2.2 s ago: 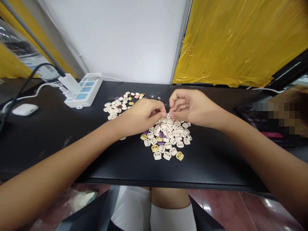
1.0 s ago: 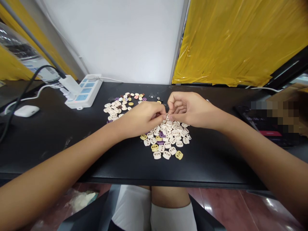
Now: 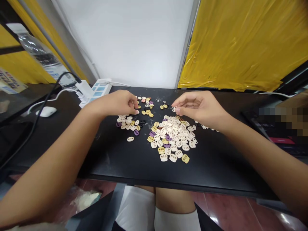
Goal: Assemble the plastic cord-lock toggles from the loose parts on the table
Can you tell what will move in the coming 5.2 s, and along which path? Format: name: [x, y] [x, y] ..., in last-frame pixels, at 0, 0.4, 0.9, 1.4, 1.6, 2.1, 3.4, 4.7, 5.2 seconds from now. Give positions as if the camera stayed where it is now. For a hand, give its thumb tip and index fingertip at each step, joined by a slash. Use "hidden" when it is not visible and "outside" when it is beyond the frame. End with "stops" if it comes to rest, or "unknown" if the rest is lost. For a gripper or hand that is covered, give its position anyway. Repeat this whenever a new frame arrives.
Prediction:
cream oval toggle shell: hidden hidden [166, 107] [169, 110] [170, 109] [176, 107] hidden hidden hidden
left hand: [135, 111]/[136, 110] [143, 109]/[141, 109] [170, 110]/[173, 107] [173, 113]/[173, 110] [175, 112]/[175, 109] [184, 109]/[182, 103] [173, 119]/[172, 123] [150, 118]/[150, 118] [151, 117]/[150, 118]
right hand: [174, 112]/[175, 109] [174, 108]/[172, 105] [172, 107]/[174, 101] [171, 111]/[175, 104] [170, 111]/[178, 104] [176, 107]/[178, 103] [189, 112]/[198, 114] [199, 124]/[200, 122] [200, 125]/[201, 127]

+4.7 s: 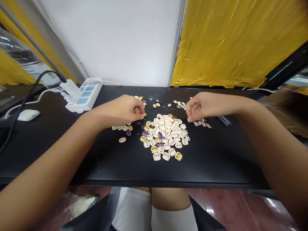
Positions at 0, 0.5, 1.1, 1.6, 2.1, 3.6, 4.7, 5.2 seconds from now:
small white toggle insert: hidden hidden hidden [186, 113] [176, 111] [169, 104] [166, 110] [165, 105]
left hand: [142, 118]/[143, 118] [143, 117]/[142, 118] [144, 116]/[142, 116] [145, 112]/[145, 114] [172, 117]/[171, 125] [164, 108]/[163, 110] [164, 112]/[164, 114] [139, 103]/[144, 102]
right hand: [190, 122]/[192, 120] [193, 123]/[193, 124] [196, 123]/[199, 116] [189, 121]/[194, 122] [171, 121]/[173, 122] [167, 106]/[162, 106] [164, 115]/[165, 108] [164, 109]/[164, 104]

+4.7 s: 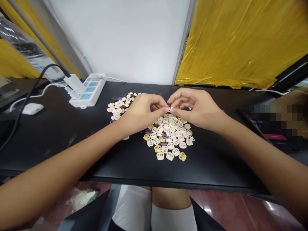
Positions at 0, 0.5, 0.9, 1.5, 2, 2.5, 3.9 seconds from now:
small white toggle insert: [171, 108] [171, 103] [172, 103] [172, 104] [170, 108] [170, 107] [175, 98]
cream oval toggle shell: hidden hidden hidden [132, 103] [163, 110] [164, 106] hidden
left hand: [169, 110]/[169, 112] [143, 100]/[148, 99] [130, 107]/[139, 104] [131, 109]/[133, 107] [164, 112]/[164, 115] [164, 107]/[168, 108] [162, 113]/[168, 115]
right hand: [169, 113]/[170, 106] [170, 107]/[170, 102] [170, 107]/[171, 103] [171, 108]/[170, 104] [169, 112]/[171, 105] [168, 112]/[172, 104] [174, 101]/[180, 95]

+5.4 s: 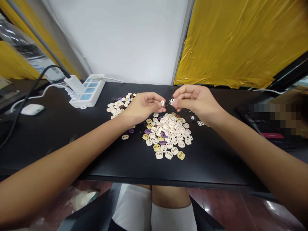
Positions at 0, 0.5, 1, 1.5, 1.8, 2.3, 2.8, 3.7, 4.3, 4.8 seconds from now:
small white toggle insert: [172, 101] [171, 106] [170, 106] [169, 110] [169, 111] [169, 106] [169, 106] hidden hidden hidden
cream oval toggle shell: [163, 103] [166, 104] [168, 107] [167, 108] [168, 108] [167, 104] [167, 104] [173, 103] hidden hidden
left hand: [164, 105]/[166, 103] [166, 107]/[169, 103] [167, 110]/[170, 106] [167, 111]/[168, 108] [168, 112]/[168, 108] [169, 107]/[169, 103] [170, 107]/[167, 104] [172, 105]/[174, 103] [159, 101]/[162, 102] [155, 103]/[158, 105]
right hand: [171, 105]/[175, 98] [169, 110]/[174, 100] [168, 111]/[174, 101] [168, 115]/[176, 102] [165, 116]/[179, 101] [165, 110]/[183, 97] [163, 109]/[186, 97] [179, 93]/[182, 94] [194, 105]/[193, 104] [194, 109]/[196, 110]

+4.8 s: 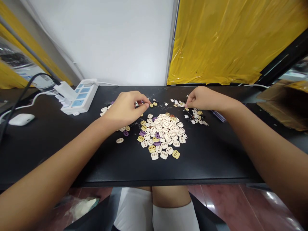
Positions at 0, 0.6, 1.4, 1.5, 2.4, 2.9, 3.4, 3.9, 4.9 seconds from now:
small white toggle insert: hidden hidden hidden hidden hidden hidden [167, 104] [183, 104] [163, 108]
left hand: [148, 105]/[151, 107] [149, 106]/[151, 107] [149, 107]/[151, 107] [149, 107]/[151, 107] [149, 109]/[151, 107] [166, 107]/[165, 114] [162, 106]/[161, 110] [157, 104]/[156, 109] [166, 113]/[163, 115]
right hand: [188, 108]/[189, 109] [191, 99]/[193, 101] [200, 99]/[196, 101] [200, 100]/[197, 102] [187, 101]/[189, 102] [162, 106]/[166, 108] [168, 102]/[168, 104] [186, 105]/[184, 105] [163, 116]/[167, 110]

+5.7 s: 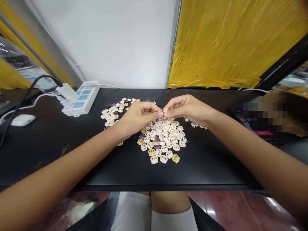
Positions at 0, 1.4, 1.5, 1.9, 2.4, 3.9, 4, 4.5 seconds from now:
small white toggle insert: [165, 111] [164, 117] [163, 117] [162, 109] [164, 104] [162, 106] stops
left hand: [166, 115]/[163, 117] [161, 120]/[161, 122] [160, 119]/[160, 121] [159, 109]/[160, 110] [130, 101]/[136, 103] [162, 104]/[157, 113] [160, 101]/[155, 112] [155, 105]/[159, 106]
right hand: [162, 118]/[164, 112] [164, 124]/[165, 121] [164, 123]/[164, 120] [159, 114]/[161, 112] [164, 106]/[164, 106] [161, 107]/[162, 108] stops

